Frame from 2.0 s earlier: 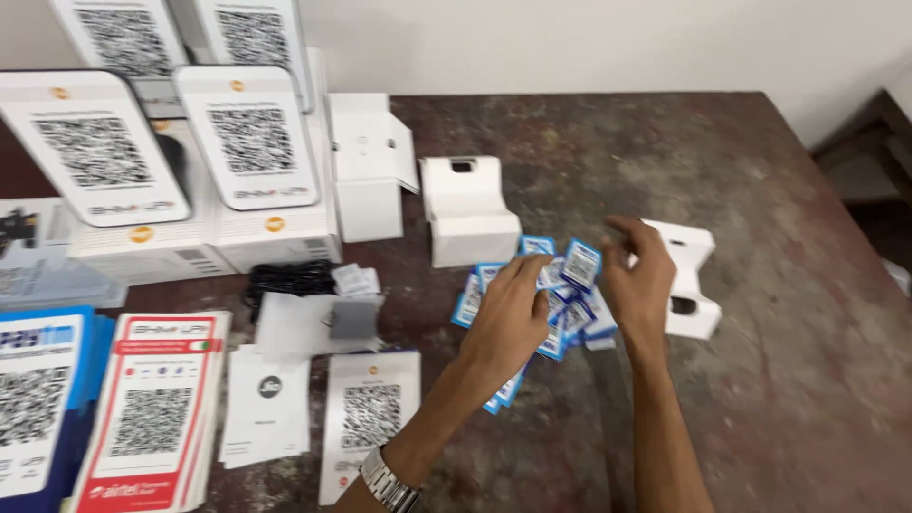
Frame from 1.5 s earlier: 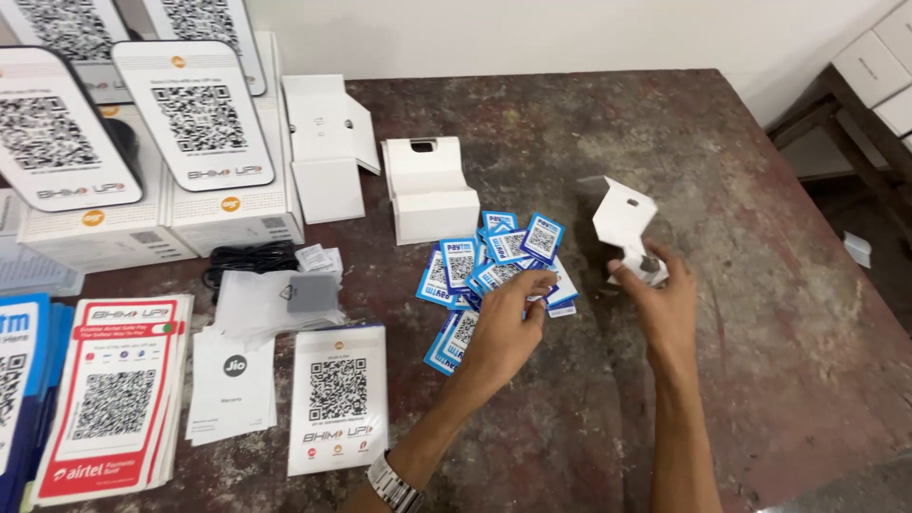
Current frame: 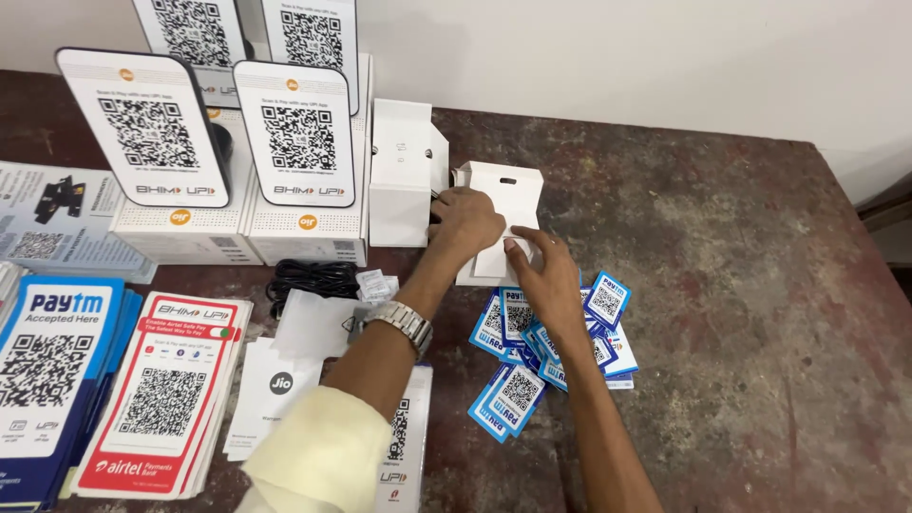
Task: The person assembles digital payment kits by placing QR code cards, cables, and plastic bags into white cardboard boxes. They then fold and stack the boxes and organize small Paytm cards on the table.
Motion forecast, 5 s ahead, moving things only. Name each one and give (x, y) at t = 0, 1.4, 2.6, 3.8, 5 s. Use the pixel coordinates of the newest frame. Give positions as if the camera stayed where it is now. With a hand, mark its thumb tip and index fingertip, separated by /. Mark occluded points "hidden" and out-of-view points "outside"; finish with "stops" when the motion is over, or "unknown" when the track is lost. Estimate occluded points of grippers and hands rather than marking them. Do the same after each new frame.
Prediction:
white folded cardboard insert: (482, 274) (507, 248) hidden hidden hidden
white folded cardboard insert: (506, 214) (537, 273) (507, 192) (489, 193) (489, 193)
left hand: (489, 223)/(456, 202) (538, 253)/(518, 231) (508, 245)/(465, 205) (535, 352)/(525, 310) (538, 337)/(535, 318)
right hand: (509, 244)/(517, 230) (571, 234)/(548, 239) (530, 199)/(534, 170) (557, 329)/(572, 297) (551, 375)/(561, 355)

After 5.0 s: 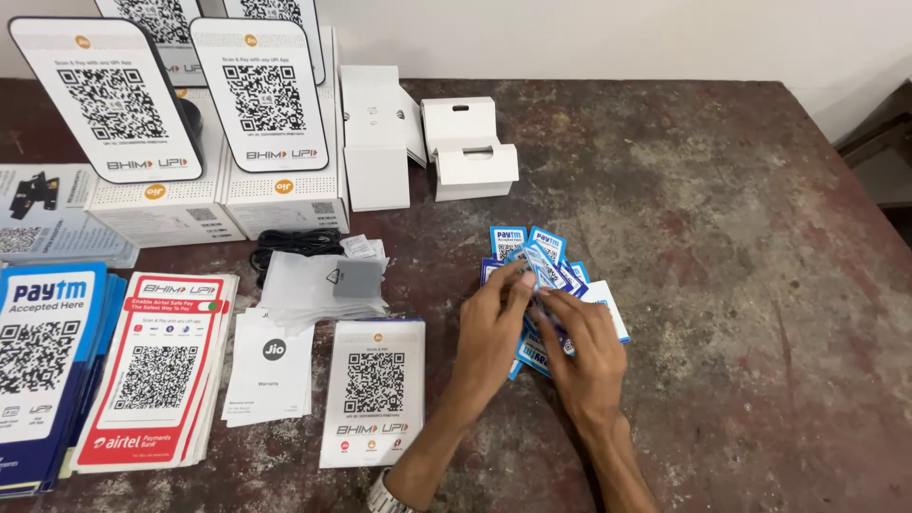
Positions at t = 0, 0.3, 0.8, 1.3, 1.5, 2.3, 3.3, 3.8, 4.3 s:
bunch of small blue Paytm cards: (542, 274) (527, 293) (519, 305) (532, 312) (546, 294) (525, 307) (537, 304) (528, 295) (510, 313)
left hand: (526, 284)/(522, 269) (511, 285)/(508, 267) (512, 305)/(506, 285) (521, 323)/(531, 302) (513, 309)/(519, 293) (508, 290)/(506, 294) (513, 310)/(518, 269) (503, 290)/(519, 261) (496, 288)/(505, 285)
right hand: (541, 318)/(548, 296) (525, 316)/(536, 294) (536, 317)/(546, 288) (563, 309)/(566, 295) (599, 297)/(602, 285) (562, 318)/(562, 302) (552, 317)/(569, 285) (557, 315)/(564, 305) (599, 304)/(598, 284)

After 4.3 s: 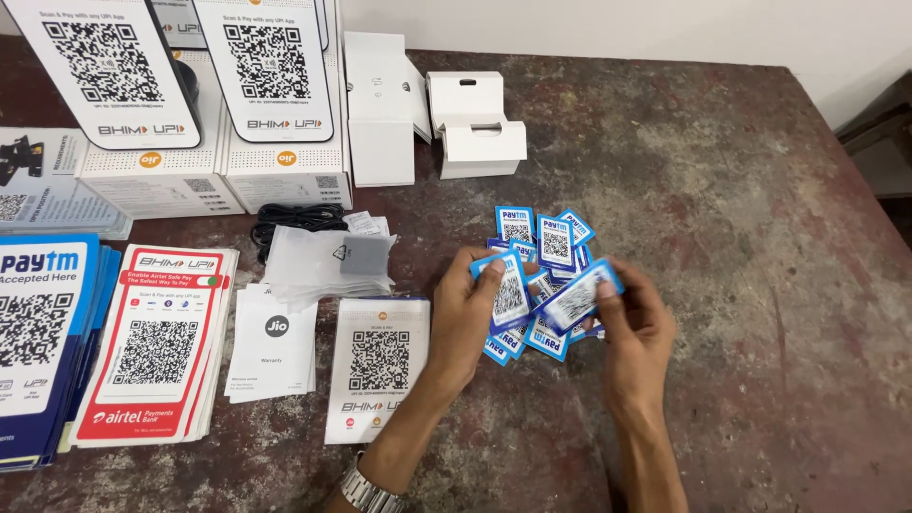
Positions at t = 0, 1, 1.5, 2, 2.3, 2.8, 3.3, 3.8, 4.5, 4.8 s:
bunch of small blue Paytm cards: (513, 292) (494, 290) (516, 294) (515, 284) (528, 293) (535, 294) (528, 299) (495, 272) (523, 286) (512, 293)
left hand: (500, 266)/(508, 264) (508, 278)/(510, 254) (517, 303)/(503, 287) (497, 285)/(493, 278) (511, 294)/(500, 285) (509, 277)/(515, 276) (538, 299)/(531, 299) (500, 269)/(508, 267) (527, 295)/(529, 276) (516, 269)/(537, 279)
right hand: (604, 285)/(603, 264) (567, 301)/(583, 254) (546, 319)/(546, 292) (542, 310)/(575, 261) (547, 305)/(566, 268) (572, 298)/(582, 272) (552, 301)/(558, 278) (587, 299)/(583, 273) (557, 301)/(558, 283) (607, 281)/(592, 270)

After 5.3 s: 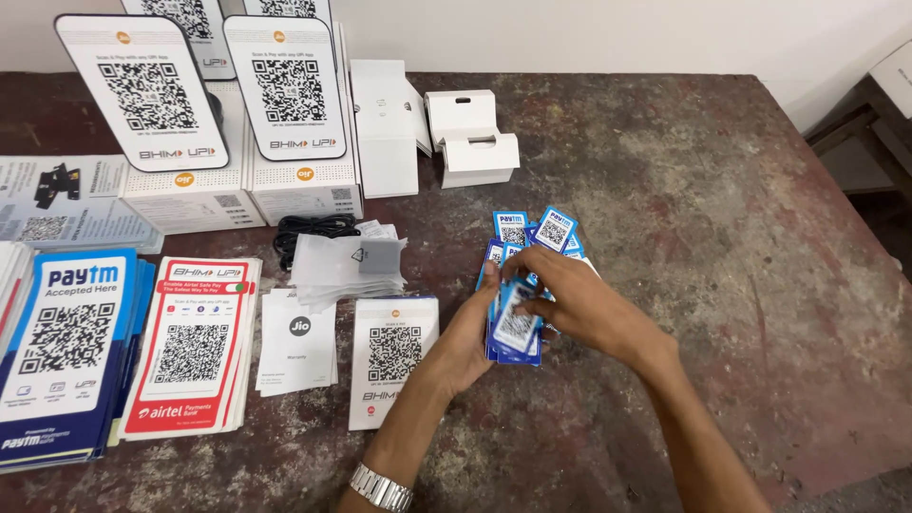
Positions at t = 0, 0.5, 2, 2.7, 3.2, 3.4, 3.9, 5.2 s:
bunch of small blue Paytm cards: (513, 316) (487, 326) (434, 263) stops
bunch of small blue Paytm cards: hidden hidden hidden hidden (532, 296) (529, 286) (541, 288) (513, 317)
left hand: (487, 270)/(530, 282) (488, 281)/(509, 310) (450, 338)/(412, 288) (515, 319)/(508, 275) (524, 293)/(519, 269) (521, 282)/(516, 265) (530, 283)/(524, 261) (500, 303)/(510, 298)
right hand: (514, 310)/(508, 272) (483, 380)/(494, 283) (442, 301)/(428, 224) (528, 344)/(539, 273) (528, 316)/(561, 251) (535, 305)/(566, 256) (555, 294)/(561, 271) (550, 310)/(550, 293)

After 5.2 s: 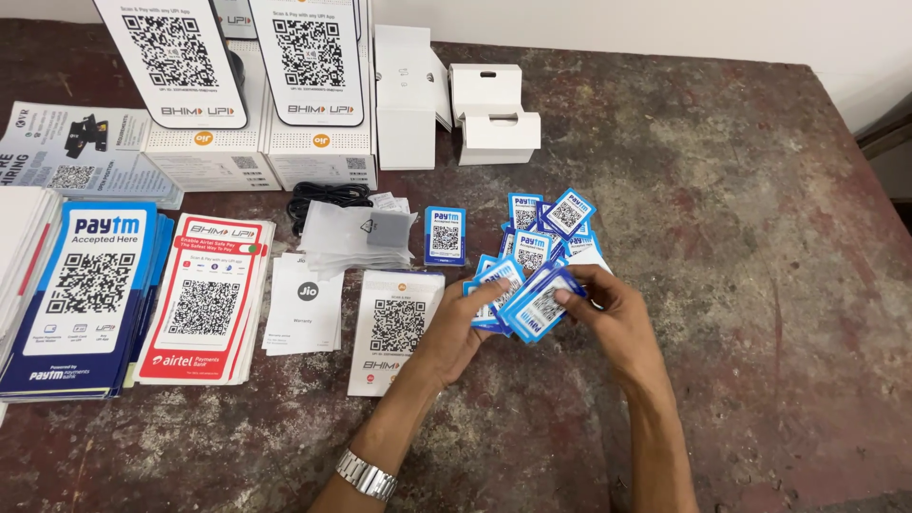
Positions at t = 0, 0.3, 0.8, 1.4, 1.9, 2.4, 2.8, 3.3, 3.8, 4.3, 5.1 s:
bunch of small blue Paytm cards: (520, 299) (522, 287) (544, 283) (524, 278) (509, 295) (506, 296) (490, 298) (455, 232) (448, 234) stops
left hand: (507, 284)/(518, 279) (511, 284)/(517, 274) (509, 298)/(515, 268) (530, 275)/(540, 254) (528, 285)/(543, 269) (527, 282)/(537, 296) (509, 261)/(518, 265) (476, 275)/(426, 249) (478, 263)/(426, 245) (527, 285)/(506, 236) (532, 266)/(522, 241)
right hand: (558, 295)/(560, 278) (566, 293)/(569, 281) (594, 280)/(592, 266) (544, 291)/(546, 283) (502, 354)/(518, 246) (492, 351)/(518, 251) (487, 349)/(494, 256) (458, 280)/(453, 199) (452, 278)/(444, 200) (570, 268)/(581, 239) (541, 291)/(583, 236)

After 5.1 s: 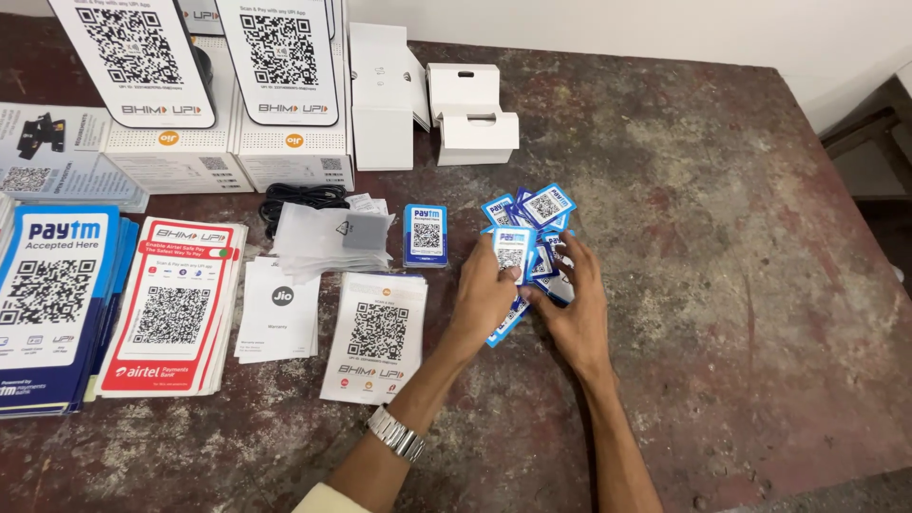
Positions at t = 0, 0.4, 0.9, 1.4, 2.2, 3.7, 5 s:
bunch of small blue Paytm cards: (512, 254) (495, 263) (498, 292) (502, 295) (482, 318) (429, 234) (421, 230)
left hand: (516, 268)/(505, 242) (497, 280)/(485, 246) (476, 306)/(480, 255) (480, 286)/(494, 243) (473, 293)/(496, 287) (431, 308)/(394, 250) (513, 255)/(507, 201)
right hand: (524, 292)/(566, 237) (515, 300)/(527, 266) (518, 307)/(516, 271) (509, 311)/(519, 280) (461, 365)/(481, 293) (435, 275)/(422, 184) (550, 278)/(577, 242)

